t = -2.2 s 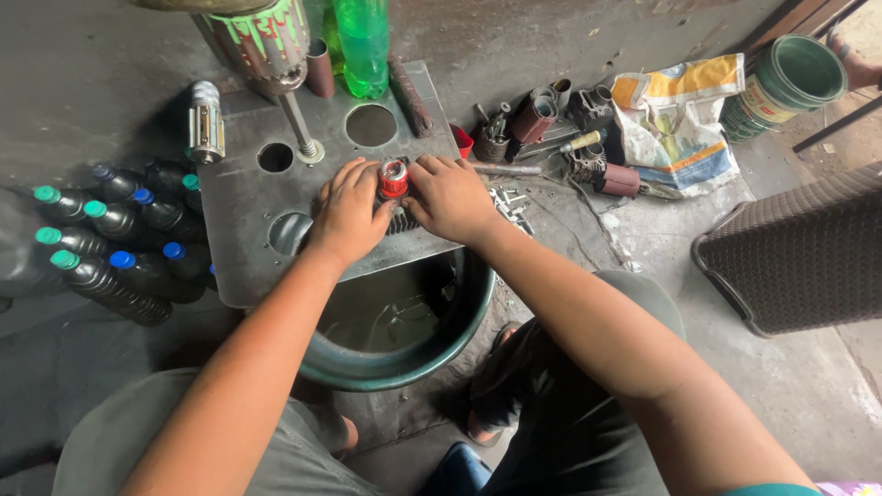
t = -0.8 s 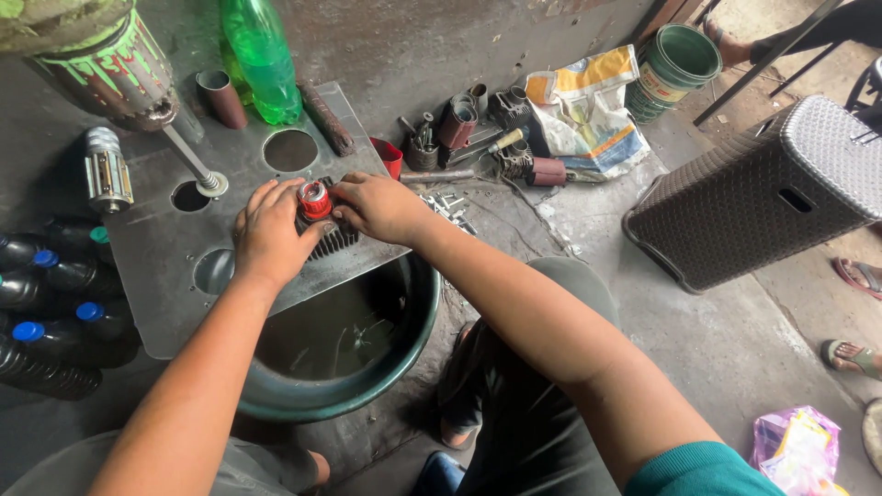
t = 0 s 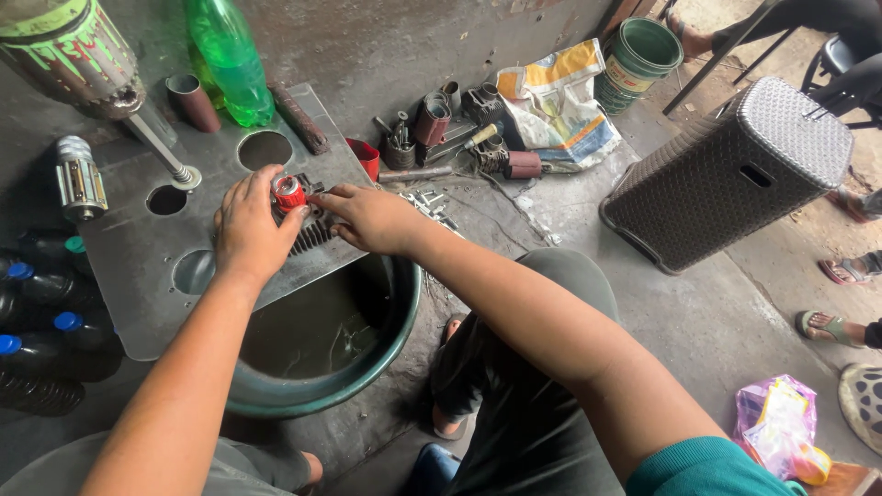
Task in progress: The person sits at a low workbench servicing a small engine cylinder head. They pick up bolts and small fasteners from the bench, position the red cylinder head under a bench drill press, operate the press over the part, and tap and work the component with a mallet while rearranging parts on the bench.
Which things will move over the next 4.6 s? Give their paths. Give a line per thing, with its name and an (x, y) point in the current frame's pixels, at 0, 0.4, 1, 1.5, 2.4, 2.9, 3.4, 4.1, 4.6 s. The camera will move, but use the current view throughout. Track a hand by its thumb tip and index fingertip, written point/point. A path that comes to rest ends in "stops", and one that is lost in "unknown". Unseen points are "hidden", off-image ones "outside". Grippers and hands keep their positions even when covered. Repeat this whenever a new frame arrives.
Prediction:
finned cylinder head with red cylindrical insert: (294, 205) (298, 202) (300, 204) (296, 203) (297, 206) (293, 208) (272, 213) (281, 206) (281, 206)
left hand: (304, 211)/(276, 167) (302, 211)/(278, 166) (303, 212)/(280, 170) (302, 212)/(280, 170) (302, 217)/(276, 162) (305, 223)/(266, 155) (313, 227)/(273, 166) (305, 222)/(273, 163) (300, 224)/(262, 152)
right hand: (337, 232)/(310, 197) (341, 236)/(309, 197) (331, 240)/(314, 197) (336, 245)/(311, 198) (339, 239)/(313, 198) (295, 206)/(281, 173) (290, 218)/(283, 183) (291, 220)/(282, 181) (296, 223)/(283, 174)

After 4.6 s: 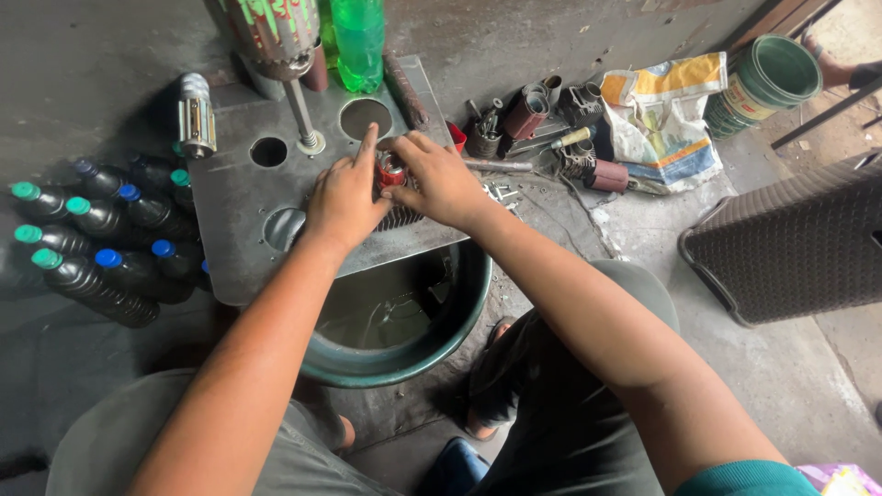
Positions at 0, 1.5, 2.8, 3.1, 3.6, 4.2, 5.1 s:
roll of maroon sandpaper: (525, 113) (536, 94) (466, 134) (435, 170) (544, 133) (523, 85) (508, 81)
left hand: (387, 197)/(367, 119) (437, 186)/(430, 163) (481, 141)/(450, 43) (402, 145)/(374, 100) (500, 174)/(495, 146) (462, 133)/(451, 116) (462, 152)/(449, 138)
right hand: (387, 196)/(385, 145) (485, 134)/(476, 115) (492, 109)/(480, 77) (425, 188)/(430, 113) (533, 142)/(548, 94) (516, 108)/(534, 68) (509, 117)/(522, 82)

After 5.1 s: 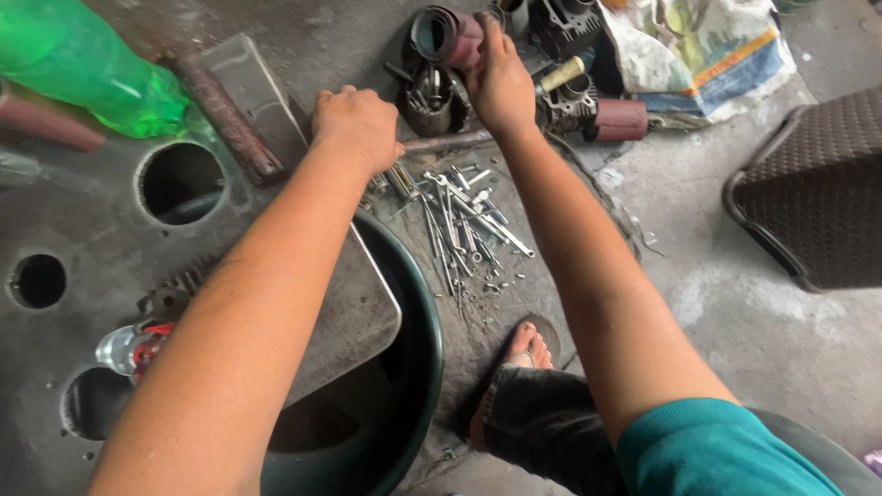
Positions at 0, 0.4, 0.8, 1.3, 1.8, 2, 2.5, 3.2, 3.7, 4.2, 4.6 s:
steel rod: (448, 142) (448, 142) (448, 142) (458, 191) (405, 261) outside outside outside hidden hidden hidden
roll of maroon sandpaper: (449, 39) (454, 64) stops
left hand: (403, 154)/(382, 131) (433, 183)/(418, 149) (425, 233)/(412, 202) (462, 270)/(453, 239) (313, 357)/(304, 299) (269, 383)/(248, 272) (24, 406)/(21, 344) (99, 394)/(29, 367) (149, 459)/(76, 405) (88, 423)/outside (87, 382)/outside
right hand: (475, 73)/(487, 15) (468, 184)/(475, 171) (455, 180)/(450, 151) (453, 183)/(451, 172) (406, 150)/(397, 53) (265, 276)/(254, 78) (299, 214)/(303, 205) (322, 264)/(279, 224) (270, 347)/(196, 296) (157, 318)/(109, 242) (209, 291)/(157, 230)

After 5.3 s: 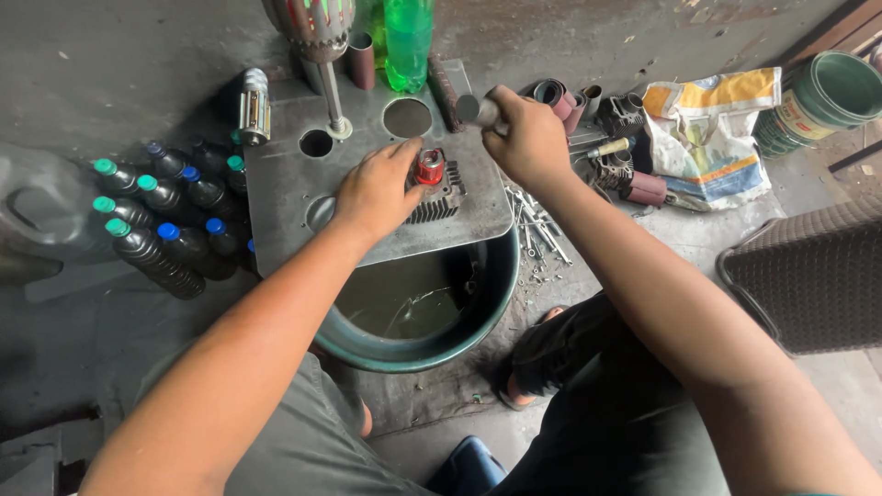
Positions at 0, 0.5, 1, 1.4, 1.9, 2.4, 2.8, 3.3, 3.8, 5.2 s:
steel rod: (485, 117) (486, 123) (471, 120) (467, 110) (478, 117) (470, 118) (475, 111) (489, 113) (488, 120) (480, 100)
left hand: (420, 192)/(417, 139) (429, 180)/(429, 147) (430, 179)/(427, 145) (436, 178)/(430, 131) (452, 166)/(422, 102) (426, 179)/(414, 155) stops
right hand: (474, 134)/(487, 119) (481, 131)/(484, 110) (471, 130)/(471, 106) (459, 122)/(475, 101) (470, 119)/(481, 94) (461, 130)/(470, 108) (464, 119)/(477, 78) (479, 109)/(504, 81) (467, 123)/(492, 97) (470, 108)/(493, 76)

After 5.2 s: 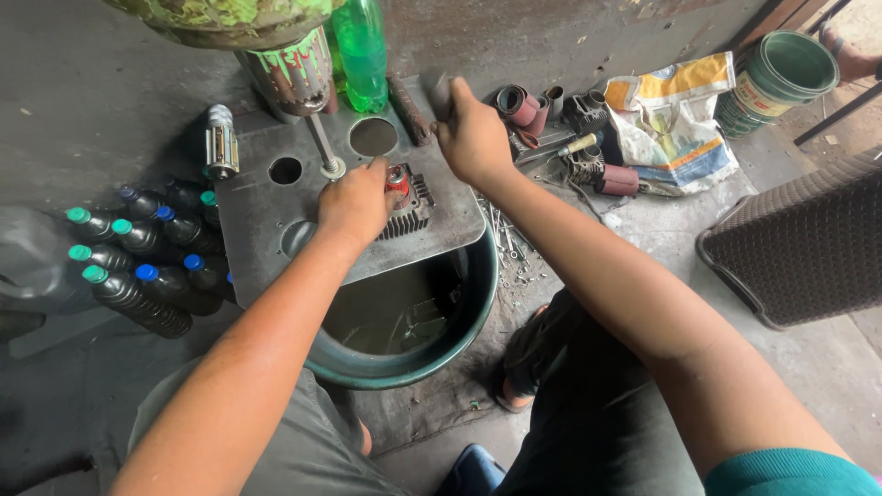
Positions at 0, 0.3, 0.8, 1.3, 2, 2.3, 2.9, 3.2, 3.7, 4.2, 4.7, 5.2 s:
steel rod: (442, 113) (439, 111) (434, 111) (428, 108) (432, 122) (434, 120) (416, 122) (424, 114) (417, 118) (408, 127) (414, 125) (418, 119)
right hand: (434, 122)/(452, 89) (432, 120)/(449, 91) (427, 114)/(436, 82) (417, 109)/(431, 79) (420, 123)/(433, 93) (424, 127)/(436, 91) (418, 122)/(433, 97) (430, 124)/(440, 95) (423, 126)/(435, 93) (415, 128)/(426, 94) (413, 133)/(429, 105) (416, 129)/(430, 104)

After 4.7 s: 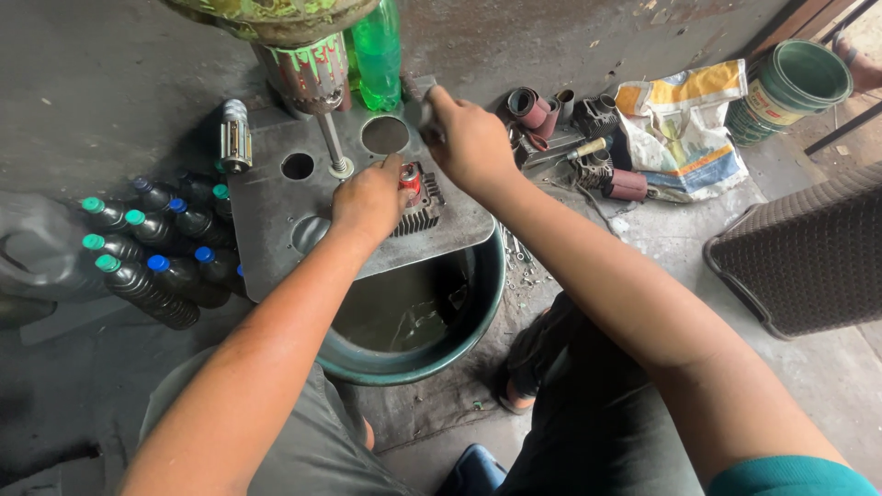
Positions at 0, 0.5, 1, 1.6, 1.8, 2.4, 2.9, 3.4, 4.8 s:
steel rod: (427, 124) (431, 118) (444, 124) (460, 130) (463, 130) (451, 128) (458, 129) (467, 128) (472, 120)
right hand: (426, 131)/(443, 104) (429, 128)/(444, 104) (421, 141)/(452, 105) (430, 133)/(456, 102) (432, 127)/(453, 98) (422, 129)/(446, 102) (435, 120)/(456, 100) (438, 117)/(464, 104) (447, 120)/(472, 99)

